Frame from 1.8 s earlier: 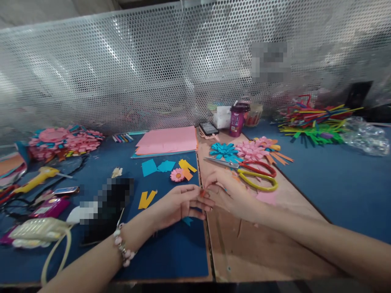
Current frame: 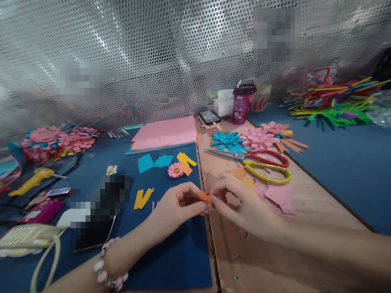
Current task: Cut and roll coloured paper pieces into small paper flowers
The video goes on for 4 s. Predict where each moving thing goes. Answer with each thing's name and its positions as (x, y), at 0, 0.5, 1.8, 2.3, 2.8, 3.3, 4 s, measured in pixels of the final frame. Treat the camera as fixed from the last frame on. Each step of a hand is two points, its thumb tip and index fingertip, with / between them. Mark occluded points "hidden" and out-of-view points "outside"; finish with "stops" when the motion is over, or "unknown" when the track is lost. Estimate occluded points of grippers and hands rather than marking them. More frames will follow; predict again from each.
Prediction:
small orange paper piece: (205, 198) (204, 197) (203, 191) (202, 191) (203, 190) (201, 191) (199, 189)
left hand: (209, 206)/(206, 203) (208, 201)/(209, 206) (204, 193)/(217, 197) (203, 193)/(217, 196) (203, 192)/(217, 195) (208, 195)/(220, 196) (203, 191)/(215, 195)
right hand: (213, 197)/(214, 199) (214, 200)/(208, 200) (215, 197)/(209, 191) (220, 205)/(208, 195) (214, 191)/(208, 190) (218, 200)/(211, 194) (218, 203)/(211, 197)

